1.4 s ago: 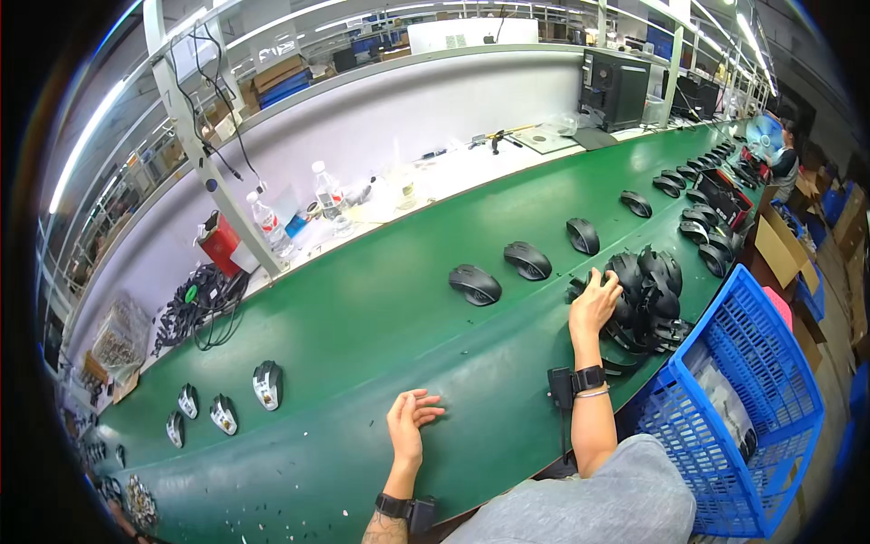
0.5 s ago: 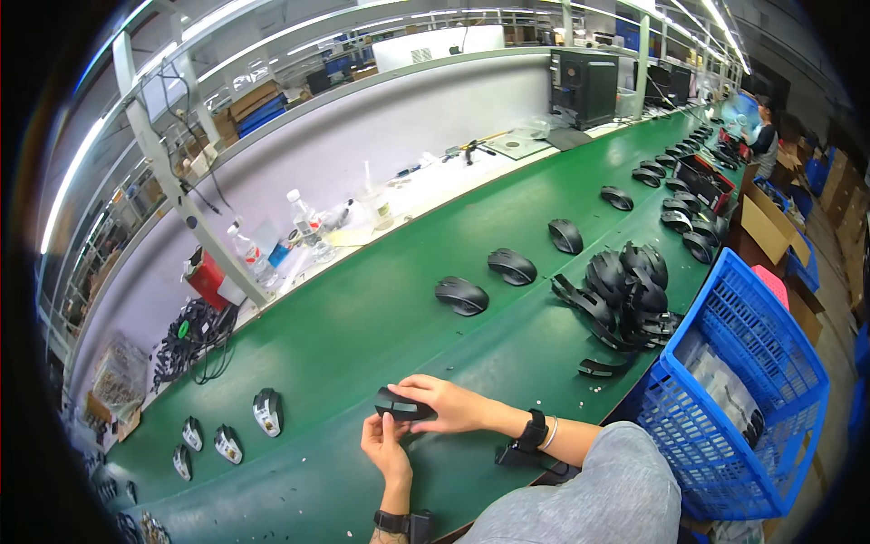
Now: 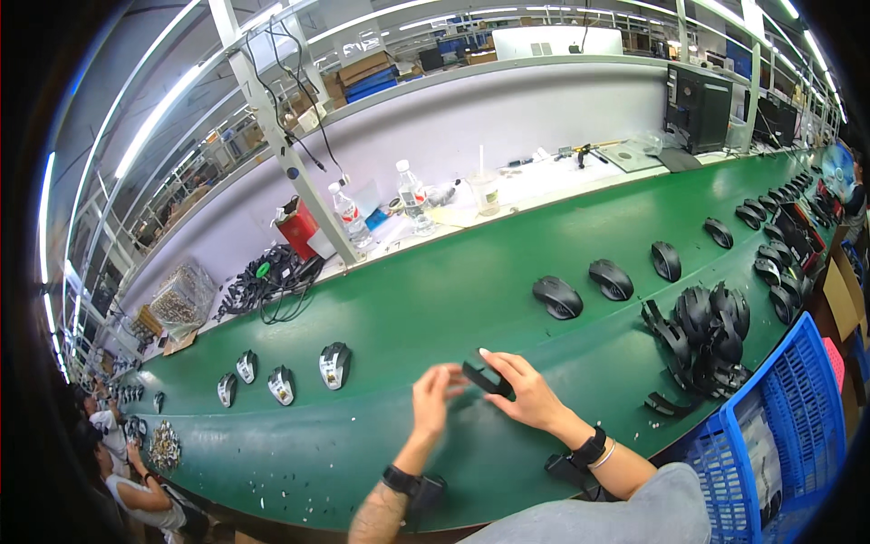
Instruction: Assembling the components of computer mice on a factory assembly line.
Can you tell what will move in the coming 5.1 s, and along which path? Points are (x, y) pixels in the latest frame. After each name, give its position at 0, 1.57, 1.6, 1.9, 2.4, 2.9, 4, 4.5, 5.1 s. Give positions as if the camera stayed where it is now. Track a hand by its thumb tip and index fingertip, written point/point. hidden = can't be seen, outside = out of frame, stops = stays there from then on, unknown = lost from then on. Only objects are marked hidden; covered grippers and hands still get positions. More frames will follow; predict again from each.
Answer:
clear plastic water bottle: (412, 196) (379, 453) (377, 461) (361, 488) (352, 540) outside (198, 499) (192, 488) (199, 480)
white bottle cap: (402, 166) (418, 420) (413, 429) (404, 445) (372, 511) (525, 345) (552, 316) (541, 316) (538, 360)
black mouse top cover: (487, 378) (490, 421) stops
left hand: (445, 369)/(457, 371) (444, 429)/(409, 399) (445, 437)/(408, 410) (436, 451)/(395, 430) (438, 501)/(429, 458) (404, 496)/(329, 463) (257, 432)/(169, 530) (242, 432)/(165, 520) (245, 421)/(155, 525)
right hand: (491, 397)/(485, 355) (463, 390)/(488, 385) (454, 393)/(483, 390) (425, 402)/(462, 404) (431, 470)/(445, 438) (548, 364)/(540, 300) (565, 322)/(563, 276) (555, 309)/(554, 284) (550, 339)/(556, 333)

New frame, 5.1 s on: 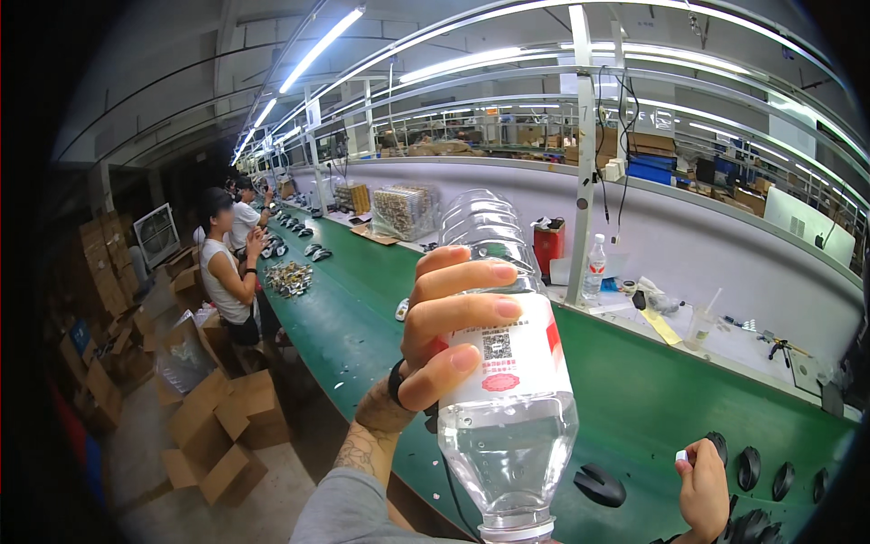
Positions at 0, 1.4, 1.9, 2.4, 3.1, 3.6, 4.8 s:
clear plastic water bottle: (500, 356) (494, 349) (487, 342) (486, 344) (476, 432) (546, 468) (549, 473)
white bottle cap: (682, 457) (680, 458) (679, 457) (678, 457) (669, 458) (602, 459) (605, 468)
left hand: (550, 350)/(489, 356) (544, 347)/(484, 349) (545, 341)/(473, 345) (541, 338)/(466, 346) (519, 430)/(465, 403) (547, 488)/(553, 447) (549, 497)/(565, 457)
right hand: (685, 457)/(688, 457) (684, 456)/(688, 457) (681, 455)/(685, 458) (682, 455)/(686, 458) (667, 463)/(674, 453) (591, 469)/(616, 449) (585, 472)/(624, 469)

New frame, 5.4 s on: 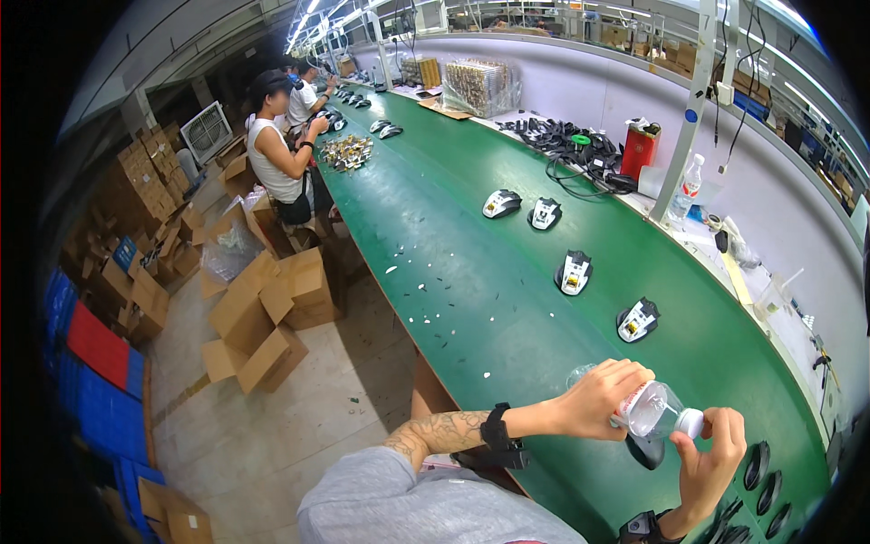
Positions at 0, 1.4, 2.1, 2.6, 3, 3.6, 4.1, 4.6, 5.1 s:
clear plastic water bottle: (632, 403) (745, 255) (724, 247) (727, 258) (720, 257) (722, 250) hidden hidden hidden
white bottle cap: (689, 423) (750, 232) hidden hidden hidden hidden hidden hidden hidden
left hand: (626, 423)/(650, 383) (623, 377)/(629, 349) (636, 382)/(645, 353) (635, 380)/(644, 347) (634, 380)/(642, 346) (631, 376)/(638, 350) (627, 381)/(636, 357) (620, 376)/(628, 356) (619, 387)/(626, 371)
right hand: (666, 436)/(709, 432) (742, 232)/(757, 228) (709, 250)/(722, 249) (711, 258)/(720, 255) (697, 255)/(705, 252) (707, 250)/(710, 244) (754, 283)/(753, 275) (726, 454)/(745, 395) (630, 448)/(652, 414)

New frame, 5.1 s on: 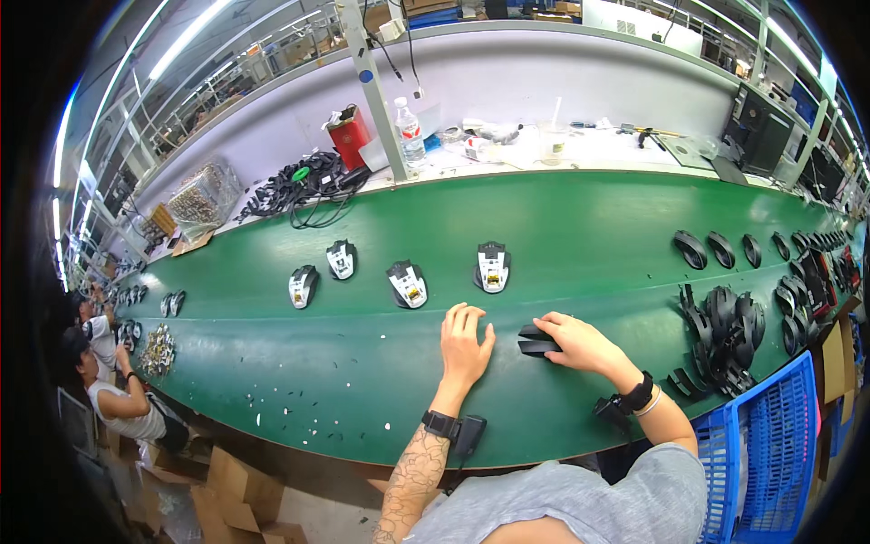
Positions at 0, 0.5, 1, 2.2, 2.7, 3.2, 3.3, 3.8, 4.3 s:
black mouse top cover: (542, 341) (545, 306) (516, 306) (534, 313) (527, 315) (520, 316) (517, 315) (511, 311) (495, 316)
black and white mouse body: (492, 267) (479, 268) (493, 311) (530, 324) (524, 326) (518, 324) (517, 322) (510, 318) (494, 322)
left hand: (489, 329)/(480, 314) (486, 264)/(450, 240) (468, 290)/(476, 292) (513, 306)/(516, 300) (505, 306)/(517, 301) (529, 308)/(515, 296) (534, 314)/(510, 296) (526, 317)/(497, 293) (509, 317)/(480, 304)
right hand: (549, 355)/(535, 318) (542, 325)/(551, 286) (514, 328)/(529, 292) (538, 332)/(544, 301) (539, 338)/(541, 303) (537, 340)/(538, 303) (533, 339)/(535, 301) (548, 318)/(537, 319) (527, 325)/(520, 319)

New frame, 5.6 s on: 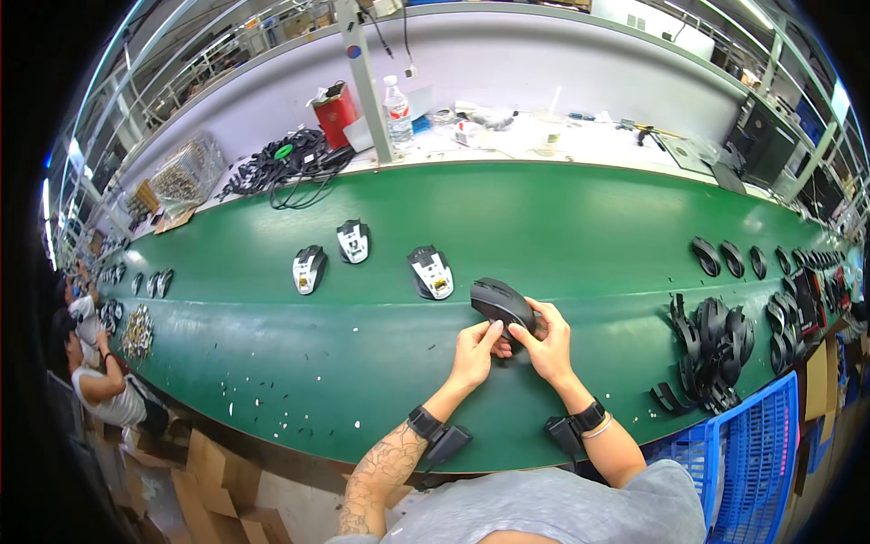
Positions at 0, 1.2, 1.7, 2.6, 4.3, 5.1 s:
black mouse top cover: (503, 303) (610, 261) stops
black and white mouse body: (500, 310) (610, 263) stops
black and white mouse body: (431, 272) (431, 272) (431, 272) (431, 272) (431, 272) (457, 292)
left hand: (497, 321)/(507, 334) (536, 333)/(528, 329) (530, 330)/(525, 326) (506, 324)/(506, 318) (488, 295)/(473, 291) (445, 270)/(430, 267)
right hand: (511, 327)/(524, 300) (673, 294)/(683, 279) (661, 295)/(664, 277) (612, 290)/(599, 272) (530, 320)/(538, 293) (535, 318)/(545, 284)

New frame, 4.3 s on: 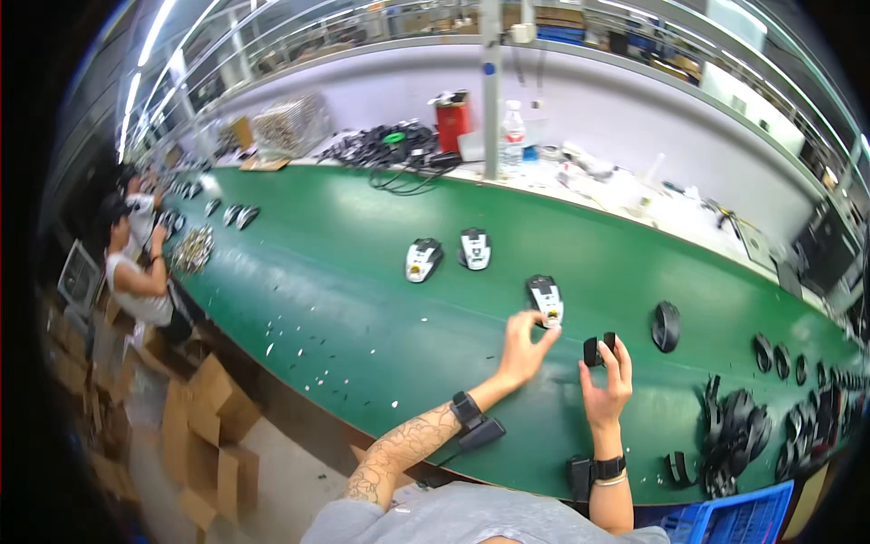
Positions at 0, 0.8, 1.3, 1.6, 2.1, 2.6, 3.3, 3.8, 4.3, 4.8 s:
black mouse top cover: (600, 350) (606, 345) (545, 358) (543, 353) (536, 355) (540, 344) (541, 344) (546, 347) (582, 344) (565, 341)
black and white mouse body: (545, 301) (529, 318) (538, 360) (538, 356) (531, 359) (536, 347) (538, 347) (544, 351) (581, 350) (570, 344)
left hand: (557, 331)/(544, 324) (527, 296)/(512, 289) (522, 335)/(535, 336) (552, 365)/(538, 334) (545, 370)/(526, 329) (551, 355)/(538, 323) (554, 358)/(541, 324) (558, 361)/(543, 327) (553, 339)/(561, 321) (579, 355)/(566, 325)
right hand: (586, 365)/(604, 342) (592, 364)/(612, 337) (539, 387)/(562, 354) (542, 384)/(562, 350) (561, 371)/(552, 369) (571, 363)/(559, 355) (574, 365)/(561, 361) (575, 367)/(573, 357) (580, 364)/(607, 335) (637, 350)/(660, 335)

